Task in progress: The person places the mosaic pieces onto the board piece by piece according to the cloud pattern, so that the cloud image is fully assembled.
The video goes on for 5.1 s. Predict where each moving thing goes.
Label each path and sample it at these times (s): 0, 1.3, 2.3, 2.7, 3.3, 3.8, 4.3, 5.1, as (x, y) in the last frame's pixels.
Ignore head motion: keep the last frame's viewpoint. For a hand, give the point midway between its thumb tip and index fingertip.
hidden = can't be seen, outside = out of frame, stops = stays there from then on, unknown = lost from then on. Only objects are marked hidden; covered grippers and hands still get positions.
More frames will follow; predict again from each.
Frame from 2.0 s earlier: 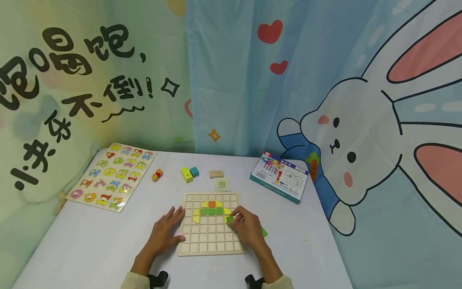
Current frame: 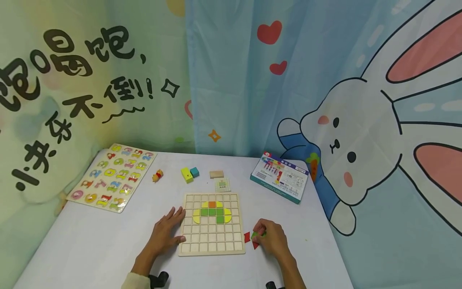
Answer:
green square tile: (254, 235) (211, 219) stops
green square tile: (263, 233) (263, 233) (264, 235) (260, 234) (221, 219) (204, 219) stops
right hand: (258, 232) (218, 215) (268, 229) (267, 231) (227, 216) (211, 215) (211, 218) (252, 229)

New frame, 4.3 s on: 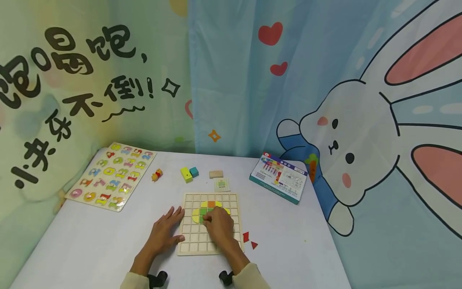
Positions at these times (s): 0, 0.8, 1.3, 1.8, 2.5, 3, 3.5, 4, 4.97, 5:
red triangle tile: (246, 234) (246, 234) (248, 235) (252, 228) (217, 229) (214, 230) (213, 229) (209, 228) (203, 228) (203, 228)
right hand: (210, 218) (251, 228) (253, 232) (251, 225) (224, 221) (219, 225) (215, 226) (215, 225) (209, 225) (209, 225)

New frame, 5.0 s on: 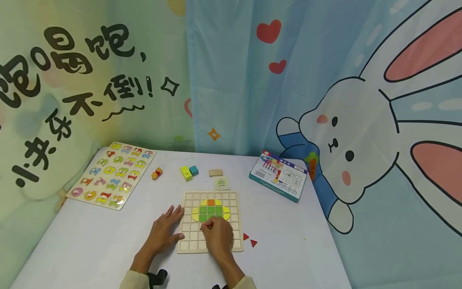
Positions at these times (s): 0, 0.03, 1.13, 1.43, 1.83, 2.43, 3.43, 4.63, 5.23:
red triangle tile: (245, 237) (245, 237) (245, 237) (245, 237) (245, 237) (245, 237) (224, 228) (211, 227) (211, 227)
right hand: (209, 223) (209, 223) (211, 224) (214, 225) (238, 225) (250, 235) (229, 225) (216, 223) (229, 224)

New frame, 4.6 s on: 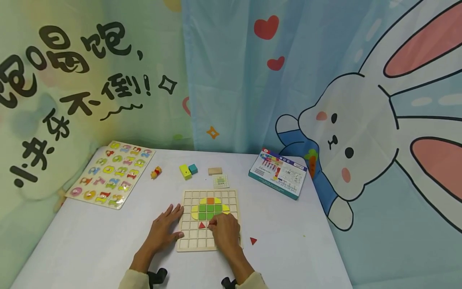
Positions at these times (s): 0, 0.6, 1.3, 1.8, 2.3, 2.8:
red triangle tile: (253, 240) (253, 240) (254, 239) (246, 234) (231, 226) (218, 225)
right hand: (215, 221) (228, 222) (257, 238) (251, 232) (237, 223) (225, 221)

